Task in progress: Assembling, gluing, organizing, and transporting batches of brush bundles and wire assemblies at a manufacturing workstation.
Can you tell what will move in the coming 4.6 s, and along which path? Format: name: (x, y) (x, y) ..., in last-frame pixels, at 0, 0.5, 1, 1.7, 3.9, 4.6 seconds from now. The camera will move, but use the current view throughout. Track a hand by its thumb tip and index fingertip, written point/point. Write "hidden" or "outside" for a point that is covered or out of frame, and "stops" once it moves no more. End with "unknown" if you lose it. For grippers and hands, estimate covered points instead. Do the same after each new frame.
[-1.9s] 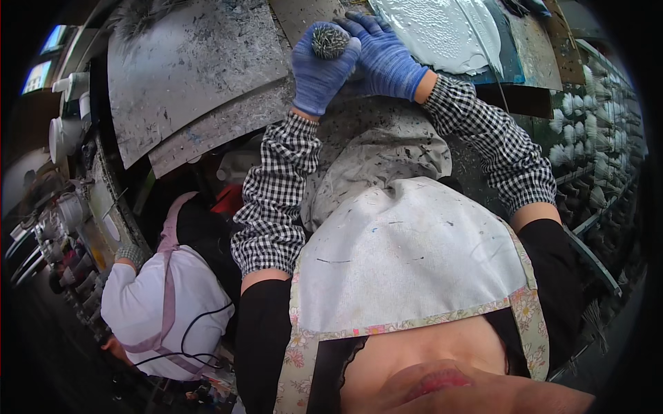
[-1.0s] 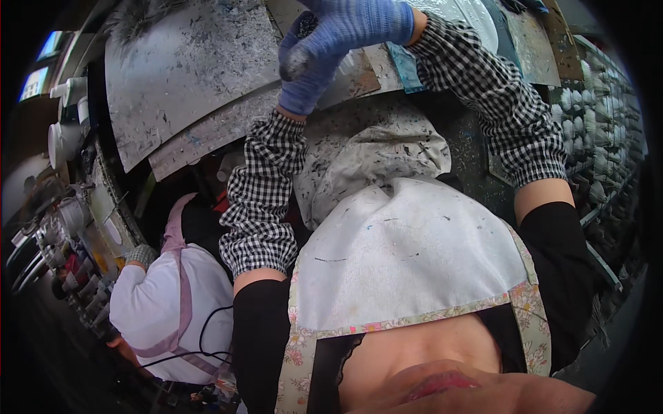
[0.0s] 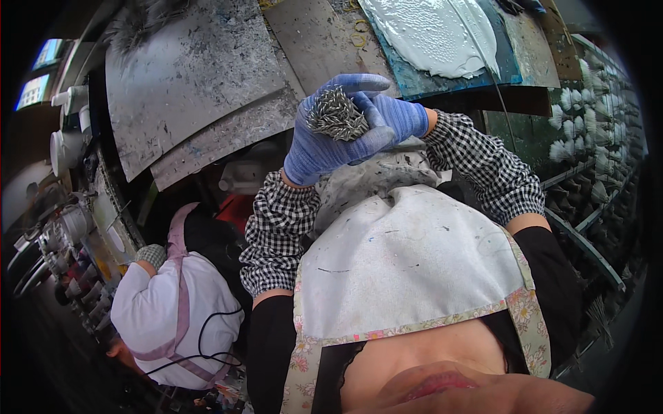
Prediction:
banded bundle of wire brushes: (338, 114) (327, 88) (299, 61) (310, 75) (439, 28) hidden
left hand: (392, 146)/(381, 78) (353, 71)/(338, 68) (332, 52)/(322, 50) (333, 65)/(324, 61) (490, 20)/(475, 14) (478, 15)/(469, 15)
right hand: (357, 165)/(320, 119) outside outside (354, 57)/(330, 35) (412, 31)/(417, 8) (411, 32)/(423, 4)

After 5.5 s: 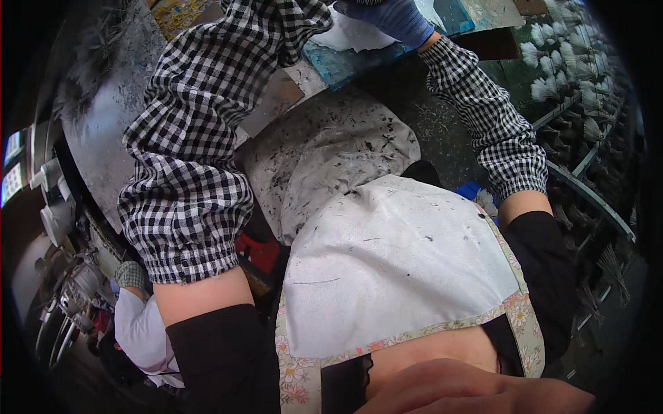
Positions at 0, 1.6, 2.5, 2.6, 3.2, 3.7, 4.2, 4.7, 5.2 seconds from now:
banded bundle of wire brushes: (363, 2) (246, 103) (239, 133) (233, 137) (218, 140) (231, 119) (249, 101) (122, 104) (57, 93)
yellow rubber band: hidden hidden (208, 96) (202, 101) (191, 113) (195, 104) (221, 92) (120, 101) hidden
left hand: outside (275, 109)/(263, 87) (242, 121)/(253, 95) (238, 122)/(249, 96) (236, 130)/(226, 93) (201, 104)/(246, 80) (223, 89)/(264, 70) (133, 85)/(129, 77) (72, 68)/(69, 73)
right hand: (343, 7)/outside (311, 125)/(299, 102) (251, 84)/(217, 80) (249, 77)/(221, 72) (259, 126)/(238, 106) (269, 14)/outside (198, 28)/(184, 20) (115, 75)/(102, 69) (87, 24)/(81, 23)

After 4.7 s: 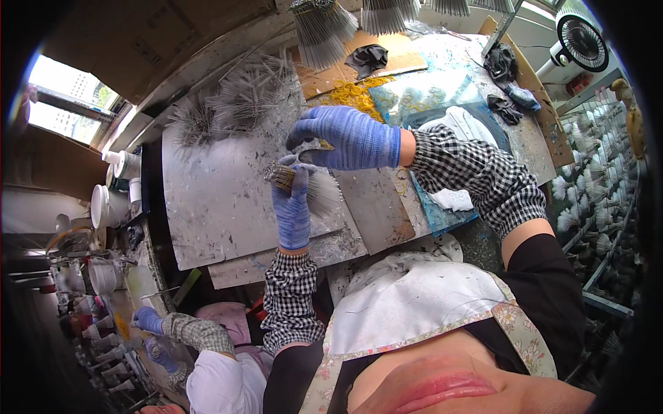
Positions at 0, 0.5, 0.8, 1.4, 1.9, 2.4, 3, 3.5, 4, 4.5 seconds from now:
banded bundle of wire brushes: (302, 186) (217, 117) (215, 97) (262, 68) (254, 72) (271, 65) (275, 78) (275, 78) (275, 78) hidden
loose bunch of wire brushes: hidden hidden hidden hidden hidden hidden hidden hidden (248, 162) (254, 179)
left hand: (306, 173)/(294, 159) (226, 102)/(217, 101) (224, 79)/(217, 77) (274, 51)/(257, 44) (268, 63)/(242, 52) (287, 51)/(264, 42) (238, 130)/(243, 104) (252, 112)/(247, 94) (239, 170)/(240, 151) (241, 180)/(246, 161)
right hand: (304, 159)/(293, 144) (254, 70)/(246, 63) (253, 76)/(249, 72) (366, 174)/(353, 131) (457, 193)/(454, 167) (376, 203)/(357, 191) (312, 178)/(301, 171) (234, 105)/(235, 89) (248, 127)/(247, 120) (263, 157)/(255, 150)

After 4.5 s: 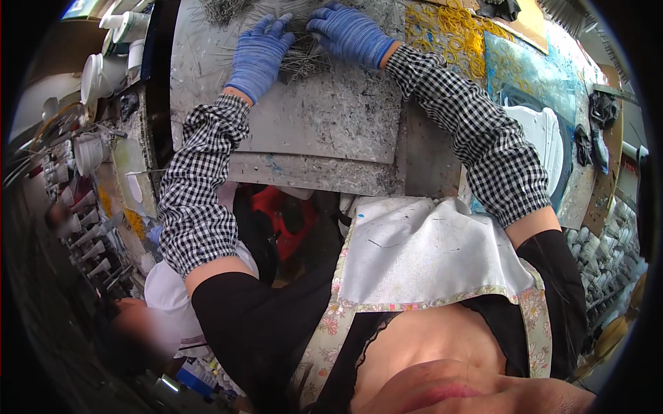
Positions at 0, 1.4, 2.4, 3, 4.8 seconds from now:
loose bunch of wire brushes: (288, 58) (268, 83) (251, 99) (200, 77) (282, 100)
left hand: (271, 56)/(285, 34) (276, 87)/(279, 78) (251, 94)/(267, 80) (228, 70)/(212, 55) (250, 107)/(258, 93)
right hand: (313, 37)/(304, 26) (278, 86)/(263, 67) (358, 71)/(336, 66) (365, 58)/(341, 33) (415, 13)/(405, 8)

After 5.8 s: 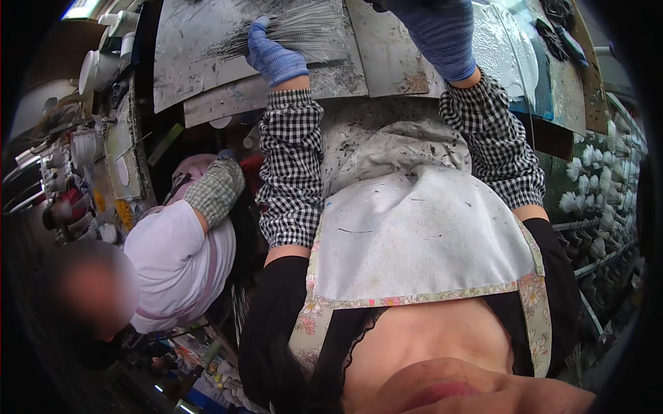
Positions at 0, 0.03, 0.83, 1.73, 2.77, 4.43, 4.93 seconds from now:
loose bunch of wire brushes: (285, 36) (287, 35) (263, 32) (359, 110) (427, 43) (400, 71) (401, 78)
left hand: (264, 20)/(266, 18) (268, 18)/(270, 16) (284, 15)/(270, 8) (367, 95)/(363, 83) (437, 66)/(428, 49) (385, 81)/(380, 36) (399, 117)/(388, 72)
right hand: outside outside outside (395, 100)/(388, 92) (364, 39)/(325, 3) (390, 77)/(377, 57) (392, 113)/(383, 83)

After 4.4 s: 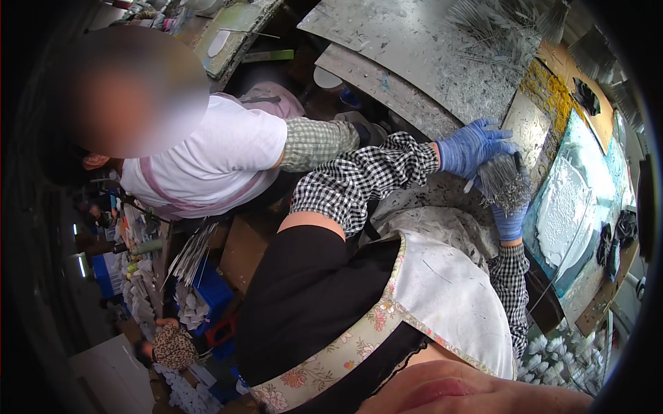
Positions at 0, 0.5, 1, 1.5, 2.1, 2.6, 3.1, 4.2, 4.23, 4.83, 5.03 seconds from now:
loose bunch of wire brushes: (502, 180) (502, 188) (474, 181) (522, 209) (515, 214) (482, 190) (484, 198) (465, 124) (467, 120) hidden hidden
left hand: (486, 176)/(514, 147) (480, 213)/(497, 176) (456, 209)/(456, 199) (435, 175)/(431, 168) (442, 152)/(437, 161) (464, 234)/(477, 204) (461, 246)/(484, 210) (470, 103)/(476, 99) (476, 103)/(480, 95) (523, 180)/(535, 164) (509, 175)/(524, 158)
right hand: (492, 177)/(496, 156) (474, 203)/(486, 178) (463, 204)/(471, 188) (499, 230)/(514, 212) (479, 230)/(492, 212) (459, 208)/(476, 186) (456, 222)/(475, 195) (509, 223)/(504, 219) (516, 226)/(511, 223) (513, 122)/(522, 91) (466, 149)/(468, 92)

